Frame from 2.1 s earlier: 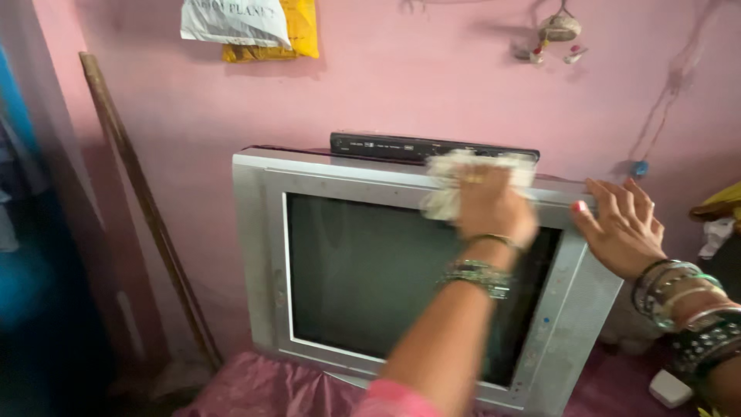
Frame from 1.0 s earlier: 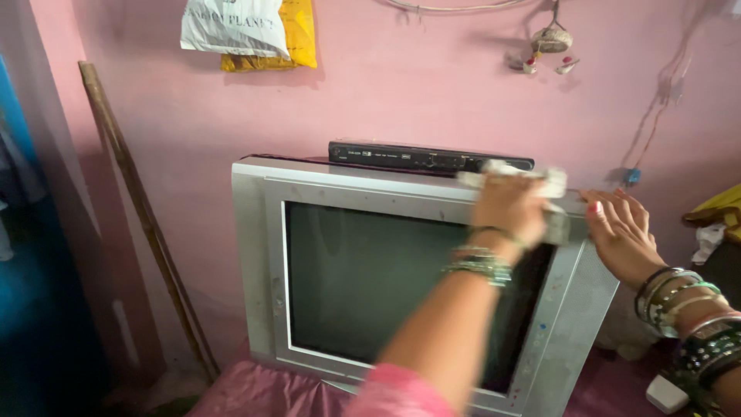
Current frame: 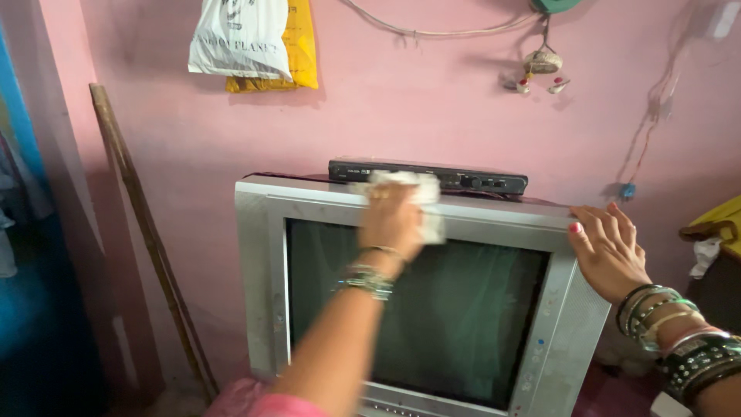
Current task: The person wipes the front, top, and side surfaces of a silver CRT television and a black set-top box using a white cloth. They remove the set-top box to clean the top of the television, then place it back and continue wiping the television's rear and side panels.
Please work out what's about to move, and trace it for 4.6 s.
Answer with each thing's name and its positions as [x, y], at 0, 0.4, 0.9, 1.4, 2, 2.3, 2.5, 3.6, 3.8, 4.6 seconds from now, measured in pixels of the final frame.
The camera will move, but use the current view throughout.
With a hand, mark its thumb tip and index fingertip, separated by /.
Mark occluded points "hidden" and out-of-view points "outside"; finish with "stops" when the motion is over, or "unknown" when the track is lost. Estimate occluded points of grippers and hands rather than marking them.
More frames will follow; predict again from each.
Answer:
white cloth: [408, 197] [368, 189] [384, 192] [455, 199] [270, 183] [466, 199] [530, 204] [377, 188] [259, 177] [293, 186]
left hand: [411, 211]/[412, 192] [397, 194]/[394, 176] [384, 205]/[385, 185] [489, 216]/[485, 188] [299, 182]/[299, 167] [493, 217]/[492, 194] [550, 230]/[555, 209] [381, 199]/[386, 185] [281, 186]/[286, 169] [299, 193]/[301, 184]

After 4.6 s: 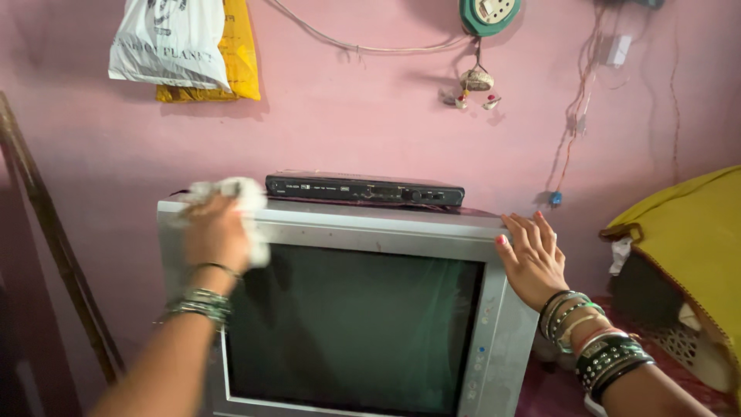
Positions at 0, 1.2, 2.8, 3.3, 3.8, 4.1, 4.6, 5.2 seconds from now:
white cloth: [229, 208] [315, 219] [533, 371] [543, 291] [547, 282] [524, 312] [548, 259] [554, 263]
left hand: [236, 215]/[238, 206] [353, 222]/[339, 198] [490, 291]/[480, 231] [484, 288]/[479, 238] [476, 285]/[473, 232] stops
right hand: [499, 241]/[507, 216] [498, 238]/[507, 212] [545, 359]/[522, 363] [547, 265]/[555, 262] [545, 262]/[563, 249] [524, 307]/[537, 290] [545, 254]/[569, 245] [549, 251]/[546, 246]

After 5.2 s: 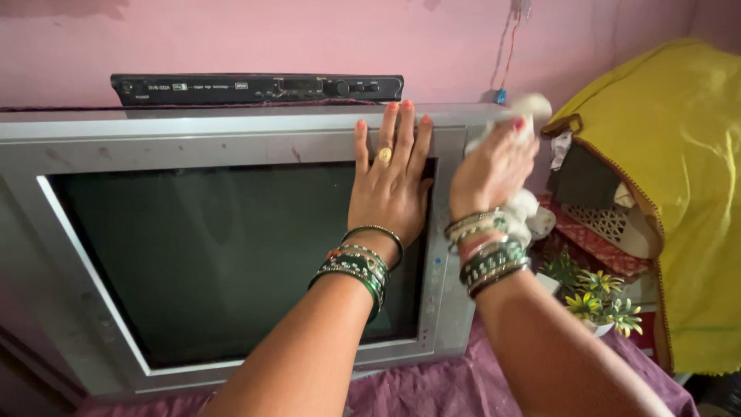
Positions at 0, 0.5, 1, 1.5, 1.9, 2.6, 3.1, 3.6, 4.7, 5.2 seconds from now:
white cloth: [515, 151] [478, 278] [359, 139] [47, 135] [43, 137] [77, 281] [115, 357] [12, 236] outside [63, 349]
left hand: [428, 181]/[425, 113] [428, 186]/[420, 117] [337, 127]/[341, 104] outside [15, 127]/outside [61, 243]/[15, 254] [76, 323]/[47, 340] [34, 210]/outside [10, 125]/outside [55, 281]/outside
right hand: [511, 134]/[505, 134] [479, 262]/[468, 250] [335, 117]/[354, 66] [111, 131]/[109, 98] [57, 138]/[42, 71] [51, 163]/[36, 96] [63, 178]/[54, 102] [75, 176]/[54, 98] [93, 171]/[54, 99] [92, 168]/[51, 93]

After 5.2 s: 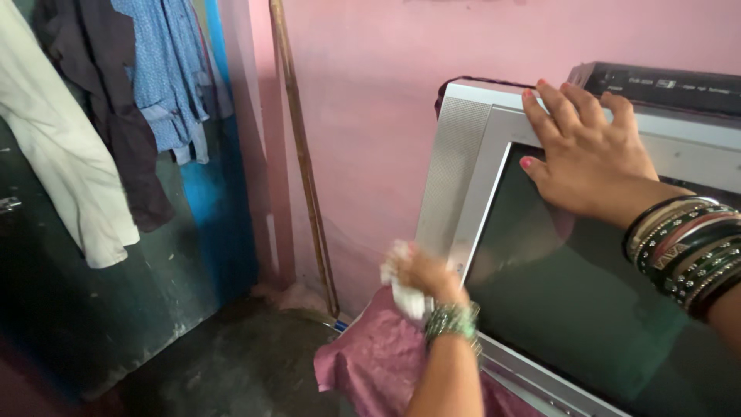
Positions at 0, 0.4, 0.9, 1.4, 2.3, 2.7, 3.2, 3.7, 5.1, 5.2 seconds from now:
white cloth: [408, 281] [439, 174] [444, 110] [426, 179] [672, 140] outside [507, 228] outside [735, 349] outside
left hand: [420, 230]/[385, 229] [461, 174]/[442, 154] [502, 100]/[474, 67] [454, 168]/[427, 146] [723, 159]/outside outside [555, 216]/[515, 174] outside outside outside
right hand: [528, 162]/[534, 92] [522, 170]/[526, 100] [525, 166]/[527, 99] [526, 160]/[535, 95] outside outside outside outside outside outside

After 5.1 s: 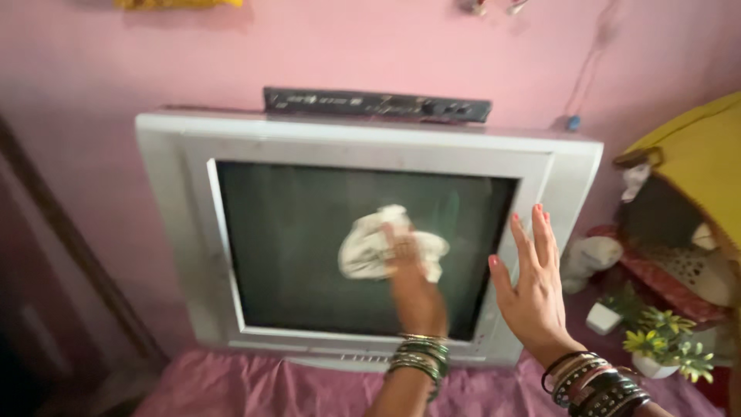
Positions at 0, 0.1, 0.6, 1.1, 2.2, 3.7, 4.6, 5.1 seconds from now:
white cloth: [384, 244] [472, 217] [590, 151] [524, 214] [514, 203] [439, 199] [454, 172] [469, 159]
maroon TV cover cloth: [373, 120] [373, 120] [373, 120] [373, 120] [373, 120] [457, 129] [496, 128] [507, 125]
left hand: [417, 263]/[393, 221] [492, 244]/[501, 193] [641, 114]/[666, 59] [626, 100]/[601, 103] [592, 107]/[568, 114] [466, 114]/[437, 110] [512, 112]/[477, 119] [520, 141]/[500, 120]
right hand: [493, 261]/[514, 217] [528, 239]/[546, 193] [616, 130]/[597, 121] [535, 206]/[517, 204] [521, 201]/[504, 191] [433, 195]/[424, 183] [460, 167]/[456, 167] [471, 159]/[461, 143]

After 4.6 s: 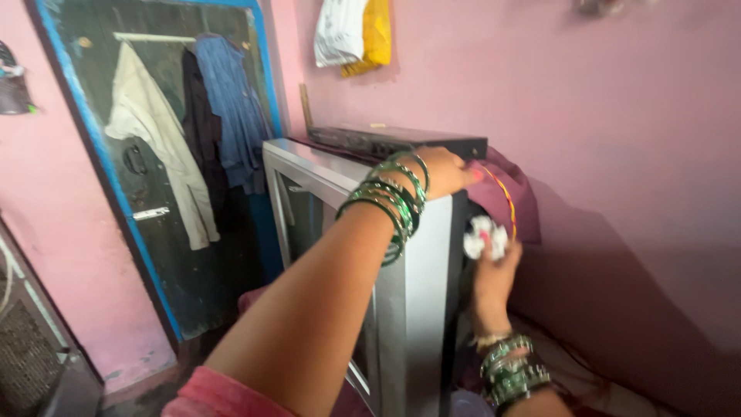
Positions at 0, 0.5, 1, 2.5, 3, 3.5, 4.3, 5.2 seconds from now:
white cloth: [484, 239] [482, 226] [497, 223] [471, 259] [495, 221] [505, 227] [496, 244] [486, 239]
maroon TV cover cloth: [507, 195] [496, 191] [494, 193] [492, 197] [500, 193] [498, 195] [504, 196] [495, 194]
left hand: [479, 175]/[460, 178] [481, 210]/[483, 184] [474, 210]/[471, 191] [465, 196]/[455, 187] [465, 192]/[458, 190] [460, 199]/[462, 193] [477, 194]/[461, 190] [480, 194]/[464, 189]
right hand: [486, 234]/[499, 235] [477, 224]/[482, 205] [488, 227]/[487, 222] [460, 281]/[468, 247] [474, 246]/[475, 214] [477, 239]/[473, 229] [486, 253]/[491, 250] [479, 239]/[494, 222]

